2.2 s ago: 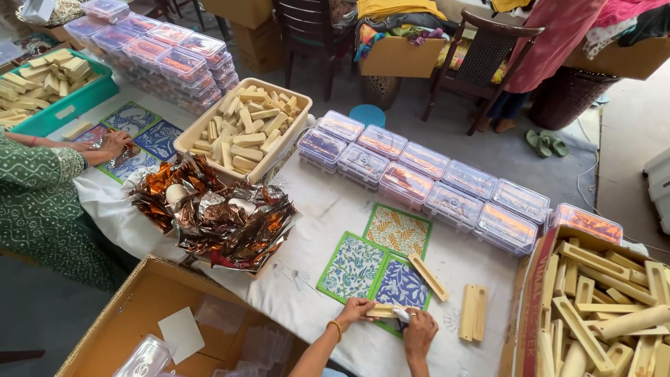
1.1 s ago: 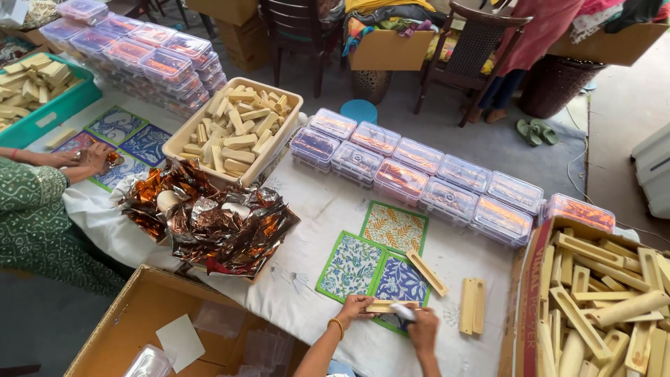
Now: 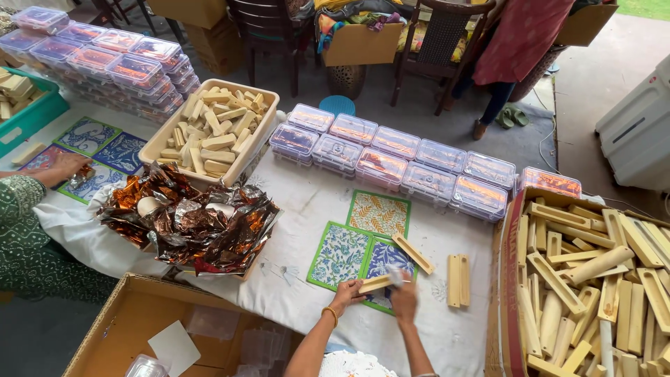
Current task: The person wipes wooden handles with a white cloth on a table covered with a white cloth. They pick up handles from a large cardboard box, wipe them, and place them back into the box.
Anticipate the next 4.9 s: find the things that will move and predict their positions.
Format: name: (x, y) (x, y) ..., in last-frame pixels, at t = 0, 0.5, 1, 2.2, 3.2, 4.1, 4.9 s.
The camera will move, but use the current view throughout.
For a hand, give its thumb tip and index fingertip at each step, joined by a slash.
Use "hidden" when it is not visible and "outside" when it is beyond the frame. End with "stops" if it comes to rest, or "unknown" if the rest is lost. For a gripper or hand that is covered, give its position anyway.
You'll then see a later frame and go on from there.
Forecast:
small white wiping cloth: (396, 275) (386, 270) (368, 274) (371, 283) (407, 277) (364, 272) (387, 274)
left hand: (363, 278)/(369, 280) (361, 278)/(368, 283) (364, 284)/(368, 285) (362, 277)/(367, 278) (361, 276)/(365, 271) stops
right hand: (395, 284)/(403, 269) (383, 278)/(388, 271) (376, 277)/(373, 267) (378, 287)/(376, 274) (395, 286)/(408, 273) (368, 281)/(368, 264) (386, 281)/(384, 269)

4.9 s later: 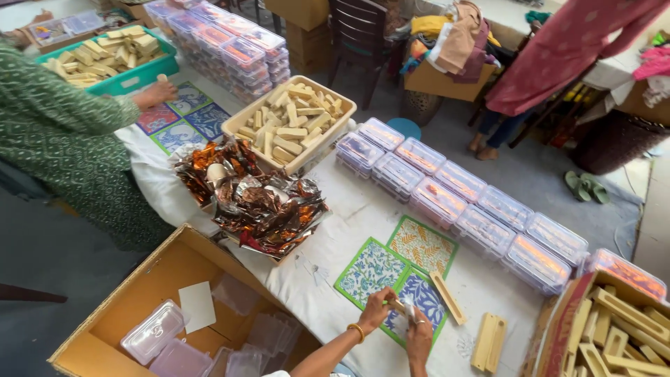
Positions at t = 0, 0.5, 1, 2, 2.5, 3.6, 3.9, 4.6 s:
slotted wooden handle: (400, 308) (419, 306) (408, 290) (402, 316) (409, 319) (397, 309) (411, 321) (411, 315)
small white wiping cloth: (415, 312) (422, 308) (411, 297) (423, 317) (397, 308) (414, 306) (389, 303) (400, 302)
left hand: (395, 306)/(395, 297) (412, 300)/(419, 296) (405, 288)/(412, 284) (388, 305)/(394, 300) (386, 300)/(391, 297) (386, 292)/(389, 296) (383, 287)/(388, 298) (395, 305)/(397, 298)
right hand: (412, 319)/(413, 306) (422, 313)/(426, 303) (410, 302)/(419, 291) (414, 324)/(424, 314) (394, 320)/(399, 299) (406, 318)/(411, 300) (392, 319)/(391, 296) (398, 309)/(404, 293)

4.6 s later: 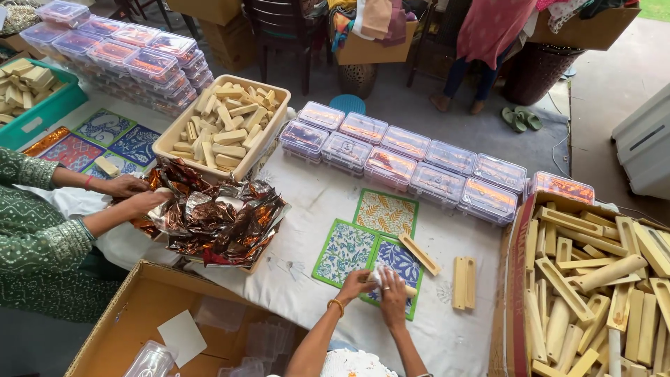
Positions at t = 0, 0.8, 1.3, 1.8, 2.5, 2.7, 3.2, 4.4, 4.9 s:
slotted wooden handle: (394, 286) (389, 288) (393, 292) (396, 280) (403, 285) (401, 288) (406, 291) (405, 279) (412, 296)
small white wiping cloth: (380, 276) (384, 283) (410, 280) (403, 267) (417, 266) (414, 276) (425, 271) (418, 275) (442, 289)
left hand: (376, 281)/(377, 274) (375, 292)/(374, 285) (403, 291)/(395, 295) (401, 276)/(391, 283) (401, 284)/(407, 294) (404, 297)/(398, 286) (405, 284)/(410, 295) (403, 290)/(401, 301) (408, 297)/(398, 313)
right hand: (380, 284)/(382, 267) (388, 292)/(382, 275) (408, 289)/(411, 277) (397, 283)/(399, 270) (423, 264)/(415, 262) (412, 272)/(418, 273) (437, 268)/(425, 266) (432, 270)/(408, 267) (455, 273)/(444, 275)

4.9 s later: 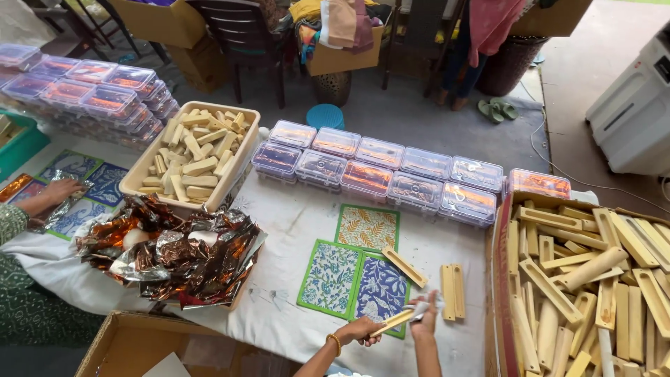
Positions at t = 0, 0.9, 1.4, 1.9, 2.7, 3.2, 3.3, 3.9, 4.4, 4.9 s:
slotted wooden handle: (392, 322) (380, 295) (396, 316) (388, 323) (384, 286) (402, 319) (396, 313) (396, 313) (409, 317) (407, 316)
small white wiping cloth: (422, 308) (386, 301) (425, 297) (416, 303) (411, 308) (409, 302) (414, 294) (419, 295) (440, 298) (435, 299)
left hand: (387, 323)/(379, 341) (380, 305)/(378, 324) (393, 325)/(382, 339) (388, 325)/(375, 346) (373, 306)/(380, 317) (385, 322)/(389, 341) (380, 321)/(385, 341) (379, 318)/(383, 336) (390, 326)/(389, 344) (389, 326)/(388, 341)
right hand: (432, 290)/(422, 293) (404, 300)/(371, 294) (426, 287)/(417, 288) (421, 288)/(414, 293) (411, 306)/(401, 303) (422, 292)/(410, 295) (423, 281)/(412, 284) (418, 291)/(410, 292) (428, 292)/(428, 290) (419, 296)/(419, 294)

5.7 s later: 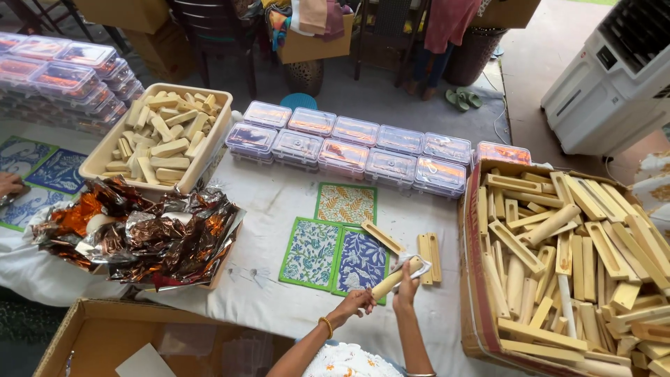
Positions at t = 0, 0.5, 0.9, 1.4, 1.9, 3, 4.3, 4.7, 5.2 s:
slotted wooden handle: (392, 281) (386, 284) (382, 266) (395, 272) (398, 276) (389, 284) (356, 264) stops
small white wiping cloth: (415, 266) (400, 266) (389, 266) (390, 273) (390, 281) (399, 270) (367, 269) stops
left hand: (372, 292)/(374, 304) (377, 289)/(380, 303) (376, 283)/(378, 294) (380, 291)/(380, 304) (383, 290)/(377, 303) (373, 291)/(370, 305) (359, 254)/(355, 257) (359, 261)/(354, 261) (354, 256)/(350, 260)
right hand: (406, 262)/(405, 261) (395, 264)/(390, 266) (374, 265)/(375, 266) (388, 266)/(384, 268) (403, 265)/(400, 265) (402, 254)/(401, 269) (357, 274)/(371, 262) (357, 279)/(369, 261) (366, 277)/(375, 262)

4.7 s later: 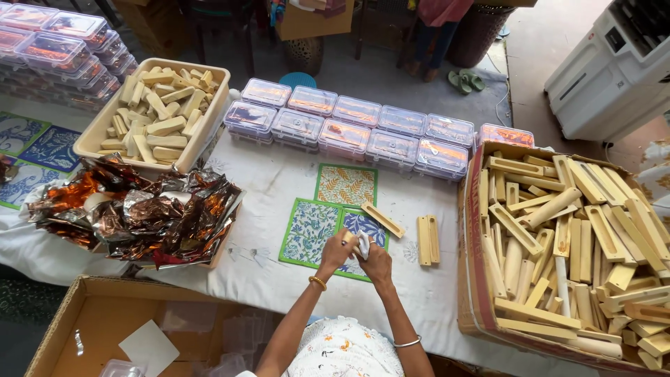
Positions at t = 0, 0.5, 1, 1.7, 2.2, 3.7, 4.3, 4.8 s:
slotted wooden handle: (349, 239) (353, 241) (348, 243) (368, 260) (373, 262) (361, 235) (373, 257) (380, 260)
small white wiping cloth: (362, 245) (367, 244) (367, 247) (395, 234) (393, 244) (366, 250) (378, 244) (385, 241)
left hand: (355, 235)/(350, 236) (350, 231)/(346, 234) (336, 226)/(335, 233) (365, 259)/(370, 269) (366, 265)/(362, 259) (353, 243)/(355, 258) (368, 259)/(365, 284) (374, 261)/(367, 284)
right hand: (352, 253)/(365, 236) (362, 252)/(371, 236) (354, 255)/(367, 240) (393, 244)/(395, 226) (398, 234)/(391, 241) (374, 241)/(362, 242) (377, 235)/(373, 236) (386, 235)/(384, 244)

